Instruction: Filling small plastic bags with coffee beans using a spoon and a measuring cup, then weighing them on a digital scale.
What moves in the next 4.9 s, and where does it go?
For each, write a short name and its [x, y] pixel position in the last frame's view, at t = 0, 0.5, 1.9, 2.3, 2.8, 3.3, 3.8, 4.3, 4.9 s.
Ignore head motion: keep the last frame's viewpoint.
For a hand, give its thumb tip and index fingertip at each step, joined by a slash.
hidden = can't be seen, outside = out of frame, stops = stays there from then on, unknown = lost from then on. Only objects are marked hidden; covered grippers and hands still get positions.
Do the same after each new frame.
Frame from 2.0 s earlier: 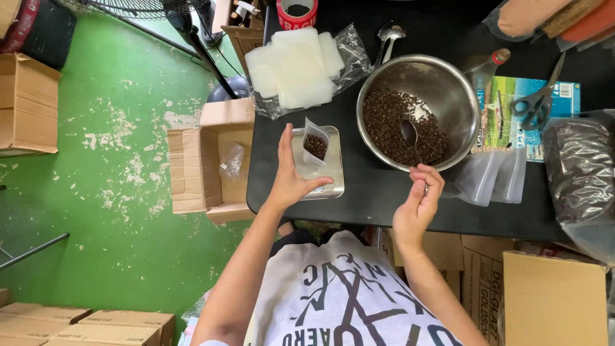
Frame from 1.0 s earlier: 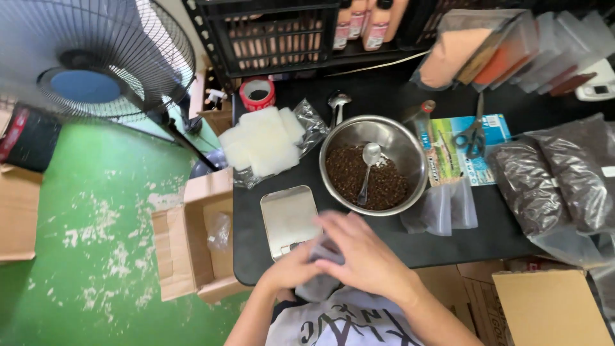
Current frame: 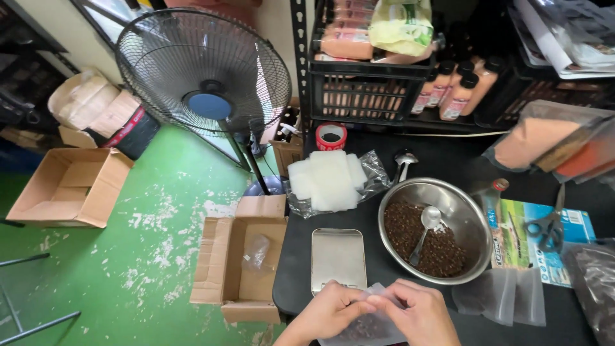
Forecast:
translucent pouch of beans: [363, 325] [335, 316] [309, 291] [368, 320] outside [490, 302] [501, 299] [522, 291] [522, 291]
translucent zip pouch: [332, 181] [332, 181] [332, 181] [332, 181] [332, 181] [332, 181] [332, 181] [332, 181] [336, 206]
translucent pouch of beans: [487, 294] [487, 294] [487, 294] [487, 294] [487, 294] [497, 260] [496, 254] [506, 249] [506, 249]
left hand: [375, 305]/[372, 317] [333, 285]/[335, 302] [303, 261]/[306, 276] [359, 292]/[354, 292] [445, 277]/[444, 280] [473, 307]/[458, 268] [480, 293]/[477, 263] [416, 233]/[422, 228] [338, 223]/[343, 222]
right hand: [372, 299]/[384, 309] [354, 298]/[354, 301] [346, 277]/[346, 284] [382, 326]/outside outside [492, 321]/[493, 331] [489, 320]/[510, 310] [447, 298]/[457, 276] [362, 272]/[365, 252]

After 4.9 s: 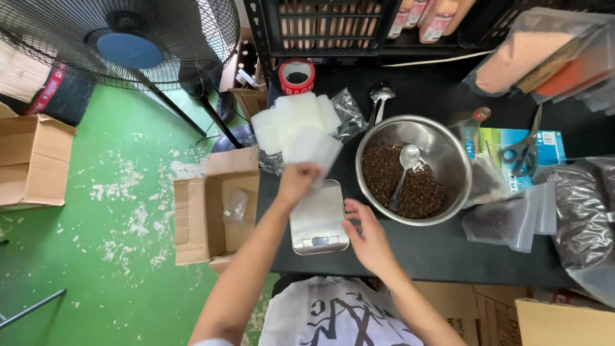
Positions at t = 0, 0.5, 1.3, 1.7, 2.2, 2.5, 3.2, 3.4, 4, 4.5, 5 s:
long metal spoon: [405, 171] [405, 171] [405, 171] [405, 171] [405, 171] [405, 171] [405, 171] [405, 171] [405, 171] [412, 165] [412, 157]
translucent zip pouch: [312, 157] [327, 179] [322, 187] [353, 214] [350, 199] [344, 200] [343, 205] [342, 206] [312, 226] [363, 235] [374, 230]
left hand: [316, 172]/[322, 171] [329, 201]/[332, 200] [339, 205]/[335, 203] [319, 201]/[319, 197] [317, 189]/[307, 178] [309, 186]/[296, 185] [309, 189]/[304, 190] [307, 187]/[304, 189] [347, 246]/[362, 211] [378, 234]/[369, 199] [391, 236]/[369, 192]
right hand: [346, 222]/[347, 202] [332, 197]/[320, 203] [343, 212]/[341, 216] [361, 222]/[356, 213] [365, 216]/[367, 203] [359, 217]/[364, 200] [357, 220]/[360, 205] [355, 220]/[360, 204] [353, 231]/[349, 221] [395, 196]/[392, 197] [437, 156]/[429, 154]

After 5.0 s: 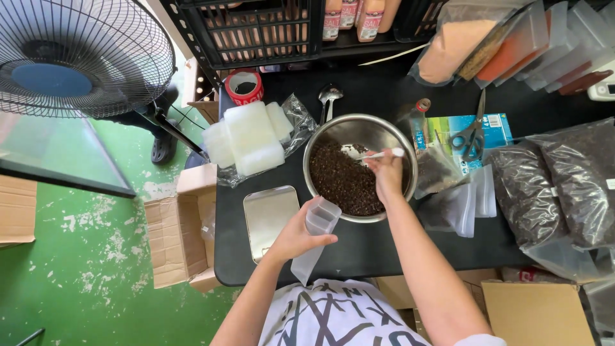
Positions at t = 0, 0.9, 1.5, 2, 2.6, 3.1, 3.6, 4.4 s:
long metal spoon: [367, 155] [392, 150] [371, 145] [372, 168] [391, 160] [361, 160] [382, 161] [391, 160]
translucent zip pouch: [314, 236] [315, 166] [329, 161] [306, 189] [313, 174] [327, 168] [306, 192] [315, 174]
left hand: [339, 238]/[320, 196] [338, 184]/[331, 142] [349, 182]/[331, 135] [334, 194]/[305, 161] [330, 191]/[318, 150] [346, 188]/[332, 142] [332, 195]/[303, 164] [329, 190]/[319, 149]
right hand: [391, 150]/[384, 150] [441, 136]/[433, 135] [405, 132]/[382, 139] [397, 158]/[389, 160] [442, 149]/[435, 147] [383, 142]/[376, 145] [417, 158]/[411, 158] [441, 151]/[435, 148]

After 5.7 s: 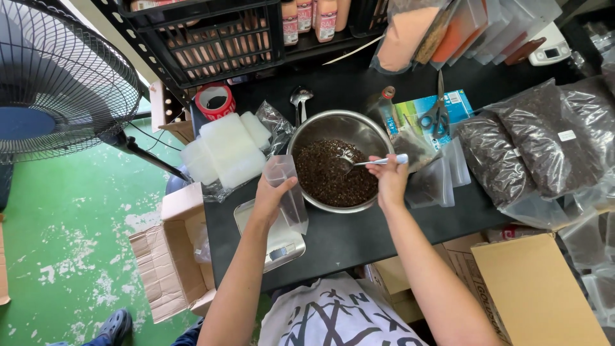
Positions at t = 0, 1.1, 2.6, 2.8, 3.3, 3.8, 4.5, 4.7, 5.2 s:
long metal spoon: [365, 163] [348, 168] [351, 180] [357, 179] [358, 177] [278, 225] [352, 185] [358, 183] [342, 191]
translucent zip pouch: [285, 187] [294, 181] [258, 226] stops
left hand: [304, 174]/[278, 157] [318, 188]/[286, 157] [289, 242]/[230, 205] [288, 242]/[228, 204] [289, 241]/[229, 202] [290, 241]/[230, 203] [286, 245]/[226, 208] stops
right hand: [394, 156]/[389, 155] [383, 179]/[378, 170] [378, 178]/[379, 178] [390, 178]/[391, 174] [408, 176]/[410, 174] [319, 240]/[318, 240] [389, 185]/[391, 183] [400, 186]/[402, 184] [393, 189]/[399, 188]

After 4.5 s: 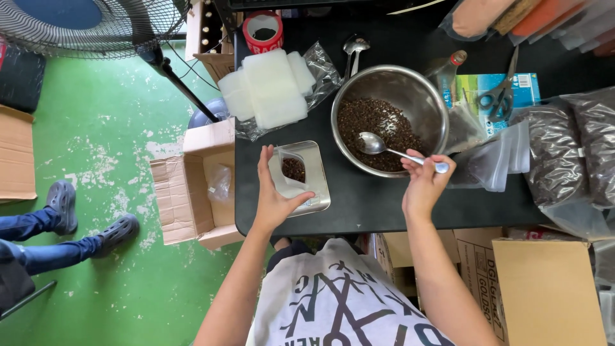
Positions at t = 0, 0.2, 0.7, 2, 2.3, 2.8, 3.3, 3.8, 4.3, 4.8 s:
long metal spoon: [392, 151] [398, 150] [385, 153] [403, 151] [400, 151] [329, 181] [383, 151] [405, 151] [412, 153] [400, 151]
right hand: [432, 158]/[434, 157] [444, 162]/[447, 160] [442, 162]/[449, 161] [447, 166]/[451, 165] [450, 166]/[456, 166] [354, 215]/[354, 219] [405, 164]/[405, 168] [450, 167]/[454, 167] [454, 169]/[460, 168] [455, 167]/[460, 169]

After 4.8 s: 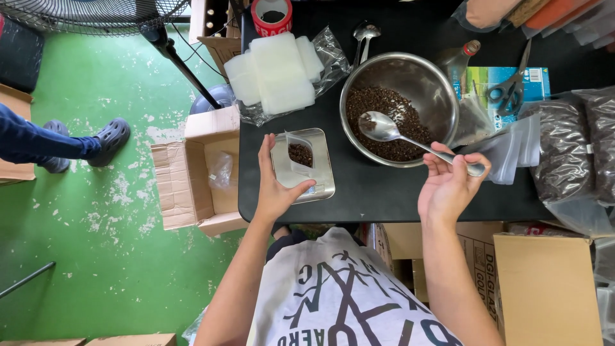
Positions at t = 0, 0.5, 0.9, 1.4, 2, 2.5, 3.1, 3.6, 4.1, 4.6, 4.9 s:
long metal spoon: [407, 140] [340, 170] [390, 143] [405, 147] [408, 141] [390, 123] [390, 123] hidden hidden hidden hidden
translucent zip pouch: [298, 157] [298, 157] [298, 157] [298, 157] [298, 157] [312, 162] [267, 262] [228, 294] [214, 291] [185, 286] [173, 282]
left hand: [316, 184]/[265, 136] [314, 185]/[262, 138] [310, 186]/[258, 139] [315, 185]/[264, 137] [317, 186]/[265, 139] [321, 174]/[312, 126] [276, 225]/[265, 241] [211, 252]/[228, 254] [193, 259]/[209, 251] [152, 271]/[172, 259] [134, 277]/[157, 264]
right hand: [463, 158]/[469, 160] [363, 208]/[364, 211] [405, 157]/[404, 162] [448, 165]/[452, 165] [456, 163]/[461, 165] [368, 172]/[377, 133] [255, 229]/[257, 229] [183, 272]/[201, 260] [187, 255]/[205, 250] [179, 245]/[193, 239] [175, 240]/[193, 231]

